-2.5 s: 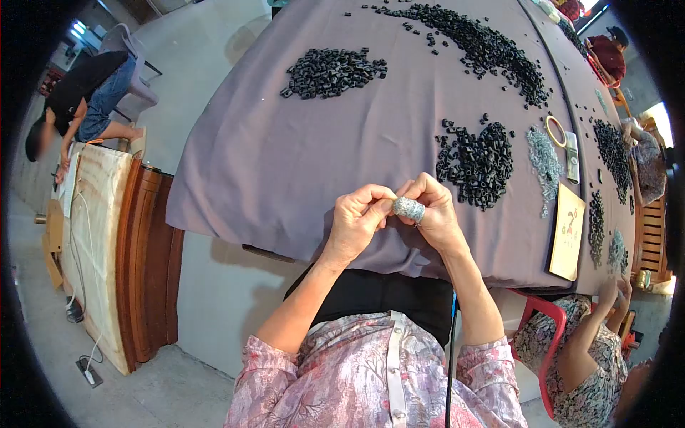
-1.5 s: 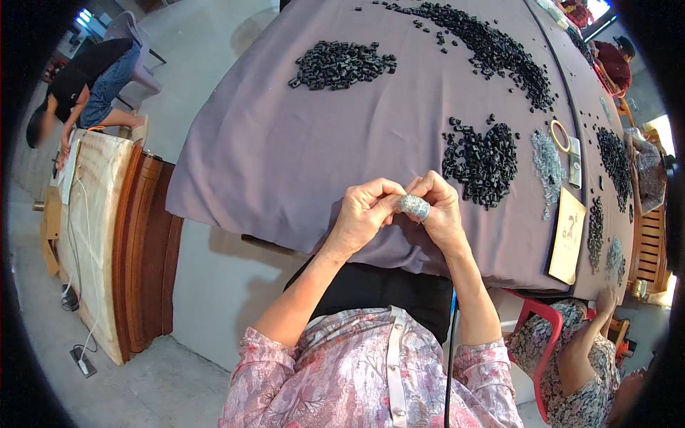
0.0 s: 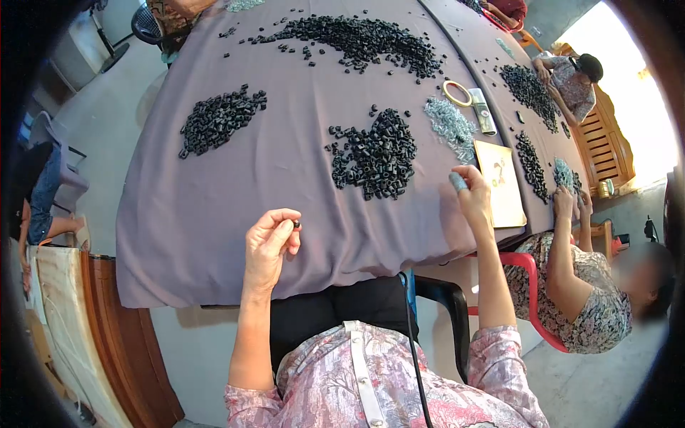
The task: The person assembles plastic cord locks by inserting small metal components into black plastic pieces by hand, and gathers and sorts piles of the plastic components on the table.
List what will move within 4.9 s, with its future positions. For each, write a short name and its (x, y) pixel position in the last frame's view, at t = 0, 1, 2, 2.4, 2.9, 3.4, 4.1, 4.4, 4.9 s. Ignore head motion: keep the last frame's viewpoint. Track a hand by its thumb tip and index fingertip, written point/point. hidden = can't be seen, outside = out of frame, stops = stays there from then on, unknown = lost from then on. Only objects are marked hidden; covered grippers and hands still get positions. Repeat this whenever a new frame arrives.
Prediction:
black plastic cord lock: (296, 224) (196, 251) hidden hidden hidden hidden hidden hidden hidden
black plastic cord lock: hidden hidden hidden hidden hidden (292, 219) (305, 230) stops
left hand: (289, 221)/(297, 215) (187, 256)/(191, 249) (177, 253)/(176, 248) (204, 151)/(199, 147) (212, 160)/(211, 162) (293, 227)/(293, 215) (305, 237)/(304, 223) (308, 241)/(307, 227) (307, 241)/(309, 232)
right hand: (453, 178)/(454, 171) (434, 150)/(438, 145) (438, 167)/(429, 153) (436, 166)/(428, 153) (434, 164)/(428, 152) (345, 214)/(343, 201) (318, 232)/(310, 215) (316, 234)/(311, 219) (312, 228)/(306, 218)

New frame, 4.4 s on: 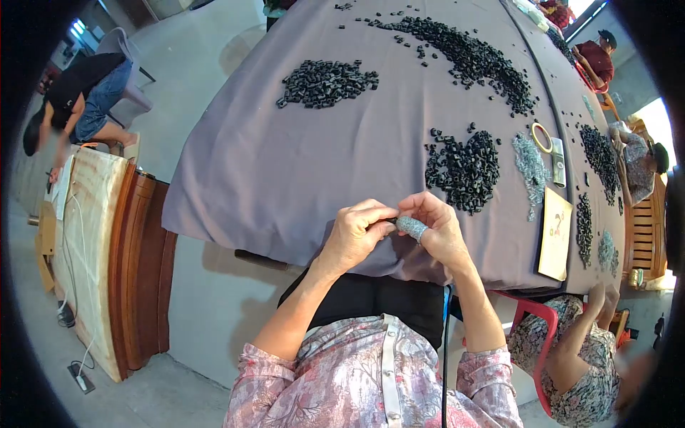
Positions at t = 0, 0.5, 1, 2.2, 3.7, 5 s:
black plastic cord lock: (393, 220) (389, 219) (386, 210) (383, 203) (385, 208) (389, 215)
left hand: (390, 225)/(395, 212) (390, 225)/(395, 217) (387, 214)/(391, 206) (382, 207)/(382, 196) (379, 203)/(385, 202) (382, 208)/(382, 196)
right hand: (401, 221)/(400, 206) (400, 214)/(398, 203) (450, 143)/(439, 133) (400, 202)/(397, 198) (393, 208)/(391, 204) (381, 223)/(380, 208)

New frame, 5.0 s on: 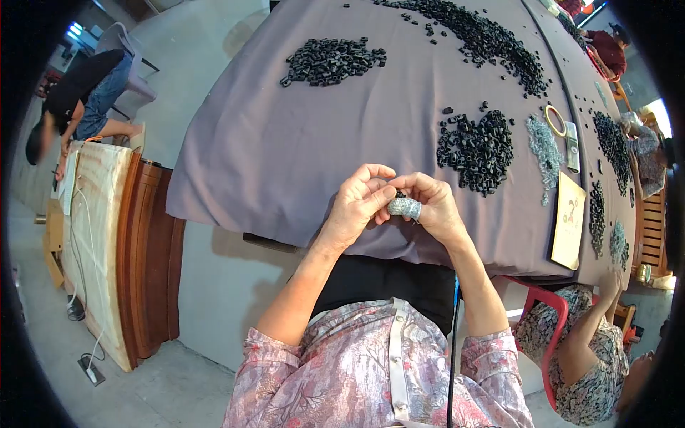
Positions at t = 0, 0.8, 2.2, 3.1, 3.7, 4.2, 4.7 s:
handful of black plastic pieces: hidden hidden hidden hidden hidden (339, 54) (343, 92)
left hand: (392, 187)/(392, 174) (396, 187)/(399, 186) (393, 188)/(398, 187) (277, 232)/(270, 219) (354, 225)/(347, 221) (360, 82)/(353, 54) (363, 119)/(362, 93)
right hand: (390, 203)/(389, 187) (506, 186)/(508, 177) (529, 155)/(526, 146) (525, 180)/(524, 172) (523, 187)/(521, 176) (519, 183)/(520, 175) (518, 184)/(519, 176)

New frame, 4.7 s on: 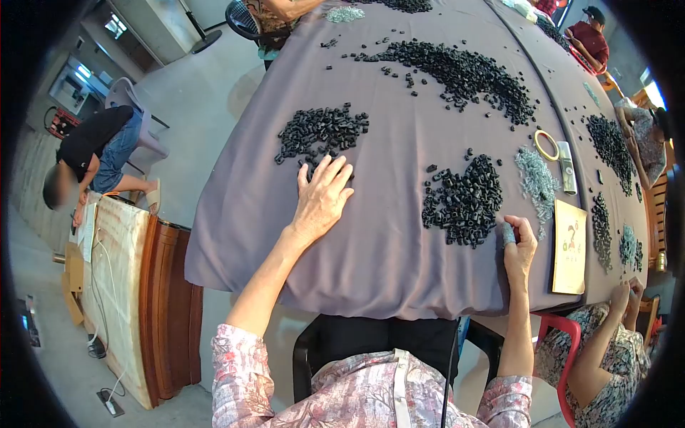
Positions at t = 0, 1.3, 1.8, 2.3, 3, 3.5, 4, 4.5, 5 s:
black plastic cord lock: hidden hidden hidden hidden (371, 251) (377, 258) (385, 263) stops
handful of black plastic pieces: (330, 167) (326, 208) stops
left hand: (349, 192)/(347, 166) (303, 169)/(305, 166) (318, 229)/(313, 223) (321, 232)/(315, 230) (366, 253)/(371, 249) (373, 261)/(378, 253) (380, 263)/(386, 259) stops
right hand: (507, 228)/(507, 220) (510, 233)/(507, 219) (504, 229)/(505, 223) (508, 235)/(505, 224) (497, 238)/(499, 230) (397, 265)/(393, 251) (397, 271)/(392, 256) (436, 230)/(427, 215) (429, 183)/(429, 180)

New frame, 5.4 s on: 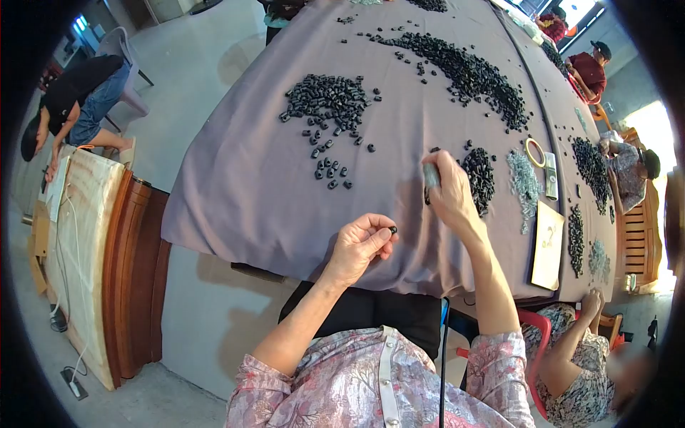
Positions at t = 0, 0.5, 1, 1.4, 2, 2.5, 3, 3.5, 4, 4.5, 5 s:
black plastic cord lock: (393, 230) (394, 229) (396, 232) (398, 238) (402, 247) (400, 242) (399, 245) (398, 248) (397, 246) (397, 244) (354, 230)
left hand: (387, 230)/(392, 227) (390, 230)/(393, 225) (391, 231)/(396, 228) (393, 233)/(397, 233) (400, 246)/(403, 248) (396, 235)/(395, 226) (404, 245)/(405, 239) (400, 238)/(405, 239) (399, 235)/(403, 236) (397, 235)/(400, 238) (347, 213)/(345, 213)
right hand: (435, 176)/(431, 165) (411, 233)/(405, 228) (406, 236)/(404, 229) (403, 239)/(405, 236) (400, 251)/(411, 249) (394, 250)/(393, 235) (396, 265)/(399, 245) (521, 207)/(522, 201) (517, 198)/(515, 191) (514, 199)/(513, 196) (509, 203)/(509, 196)

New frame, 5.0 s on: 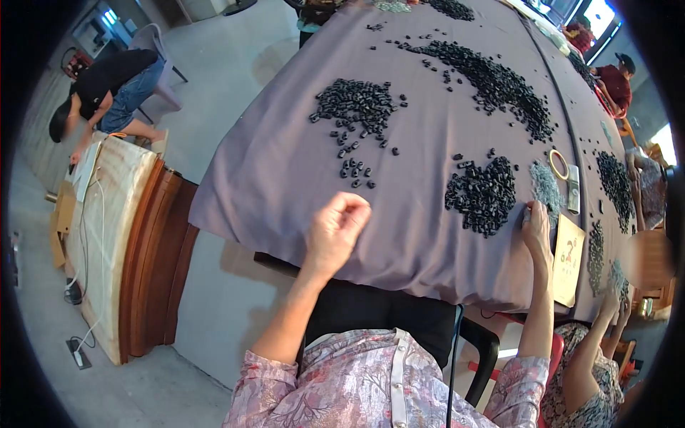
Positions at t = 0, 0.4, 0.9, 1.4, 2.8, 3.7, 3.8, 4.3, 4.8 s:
black plastic cord lock: (372, 228) (335, 213) (297, 198) stops
black plastic cord lock: hidden hidden hidden hidden (412, 244) (409, 227) stops
left hand: (366, 210)/(365, 210) (298, 198)/(297, 192) (403, 158)/(398, 150) (394, 185)/(400, 172) (409, 242)/(419, 236) (407, 231)/(414, 224) stops
right hand: (530, 214)/(529, 206) (531, 222)/(532, 212) (501, 238)/(504, 232) (499, 238)/(502, 233) (417, 245)/(421, 232) (463, 175)/(456, 169) (460, 171)/(456, 166) (462, 176)/(454, 165) (431, 222)/(430, 215)

